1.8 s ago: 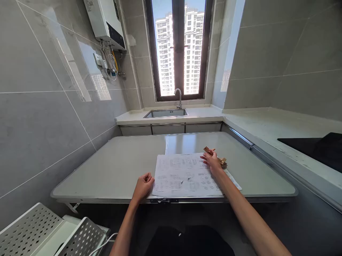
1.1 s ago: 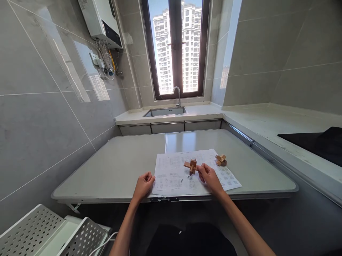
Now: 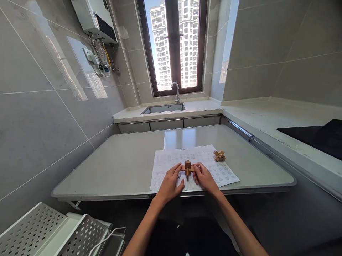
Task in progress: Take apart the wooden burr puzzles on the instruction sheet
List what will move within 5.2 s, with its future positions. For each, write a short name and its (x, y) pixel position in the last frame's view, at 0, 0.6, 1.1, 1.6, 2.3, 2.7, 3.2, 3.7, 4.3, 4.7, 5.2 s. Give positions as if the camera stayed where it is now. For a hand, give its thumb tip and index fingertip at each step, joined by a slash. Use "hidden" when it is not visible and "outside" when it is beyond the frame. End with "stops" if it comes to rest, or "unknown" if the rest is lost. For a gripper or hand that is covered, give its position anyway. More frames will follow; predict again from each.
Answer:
reddish-brown wooden cross puzzle: (188, 169) (184, 173) (183, 175) (183, 175) (185, 174) (181, 170) (180, 169) (180, 169) (182, 172) (185, 171) (186, 170)
left hand: (182, 181)/(184, 165) (189, 187)/(182, 165) (190, 189)/(183, 166) (190, 191)/(183, 167) (190, 191)/(182, 167) (187, 182)/(177, 163) (182, 175)/(177, 163) (182, 174)/(177, 164) (187, 183)/(179, 164) (185, 178)/(181, 165) (186, 178)/(185, 169)
right hand: (193, 165)/(192, 168) (191, 167)/(189, 169) (189, 170)/(186, 172) (190, 169)/(186, 170) (197, 164)/(193, 164) (192, 165)/(193, 165) (190, 169)/(190, 169) (191, 170)/(190, 167) (184, 180)/(180, 171) (185, 175)/(183, 169) (186, 175)/(185, 170)

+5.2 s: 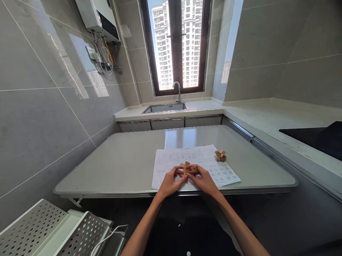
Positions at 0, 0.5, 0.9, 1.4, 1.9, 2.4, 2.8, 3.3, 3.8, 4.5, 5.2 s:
left hand: (188, 177)/(187, 168) (187, 177)/(185, 168) (187, 176)/(185, 168) (185, 177)/(184, 168) (184, 176)/(184, 168) (184, 176)/(184, 168) (184, 175)/(184, 168) (184, 175)/(185, 168) (182, 174)/(182, 167) (178, 170)/(176, 166) (177, 172)/(175, 167)
right hand: (188, 174)/(187, 169) (186, 175)/(184, 171) (186, 175)/(185, 171) (186, 175)/(185, 171) (187, 175)/(185, 171) (187, 174)/(185, 170) (188, 174)/(186, 170) (187, 175)/(186, 171) (189, 174)/(189, 170) (197, 156)/(197, 157) (190, 161)/(192, 163)

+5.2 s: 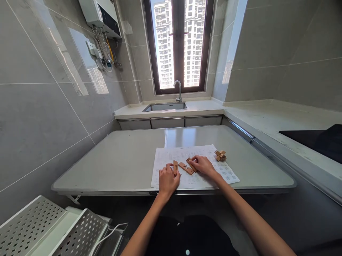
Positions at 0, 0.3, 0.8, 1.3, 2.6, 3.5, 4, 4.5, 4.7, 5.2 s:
reddish-brown wooden cross puzzle: (185, 168) (183, 168) (182, 169) (182, 169) (160, 157) stops
light tan wooden burr puzzle: (220, 156) (220, 156) (220, 156) (220, 156) (220, 156) (220, 156) (220, 156) (216, 156) (214, 157) (211, 158)
left hand: (177, 171)/(175, 166) (177, 170)/(174, 166) (181, 171)/(177, 166) (193, 176)/(190, 164) (153, 153)/(156, 150) (155, 169)/(149, 177) stops
right hand: (190, 161)/(191, 163) (185, 162)/(187, 163) (187, 164)/(187, 165) (194, 165)/(191, 164) (194, 166)/(192, 165) (201, 161)/(199, 161) (219, 158)/(222, 153) (216, 158)/(218, 156) (217, 157)/(218, 158) (214, 158)/(216, 157)

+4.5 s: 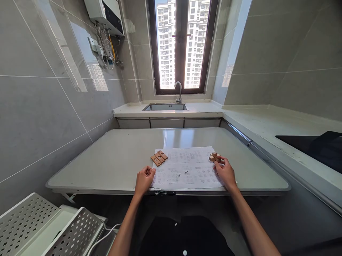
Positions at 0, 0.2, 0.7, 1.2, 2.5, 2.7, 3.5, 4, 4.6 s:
light tan wooden burr puzzle: (215, 158) (213, 159) (210, 159) (188, 169) (186, 175) (185, 174) (184, 173) (183, 175) (184, 171)
left hand: (156, 168)/(149, 176) (155, 168)/(149, 176) (156, 168)/(150, 176) (185, 180)/(179, 166) (189, 185)/(186, 169) (190, 182)/(185, 169) (190, 182)/(185, 171) (191, 184)/(186, 171) (188, 180)/(184, 167)
right hand: (215, 160)/(217, 158) (216, 159)/(217, 159) (213, 160)/(214, 158) (194, 169)/(192, 170) (189, 179)/(188, 175) (189, 177)/(188, 174) (190, 176)/(188, 171) (190, 175)/(187, 172) (191, 171)/(189, 168)

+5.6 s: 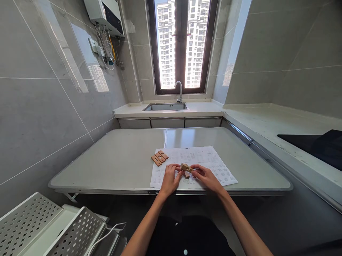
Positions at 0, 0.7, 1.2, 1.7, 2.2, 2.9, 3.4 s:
light tan wooden burr puzzle: (185, 170) (185, 169) (185, 170) (184, 171) (184, 172) (185, 170) (159, 162)
left hand: (183, 171)/(183, 172) (183, 169)/(182, 173) (181, 170)/(177, 173) (182, 170)/(179, 174) (181, 169)/(180, 170) (193, 176)/(187, 163) (167, 164)/(160, 157)

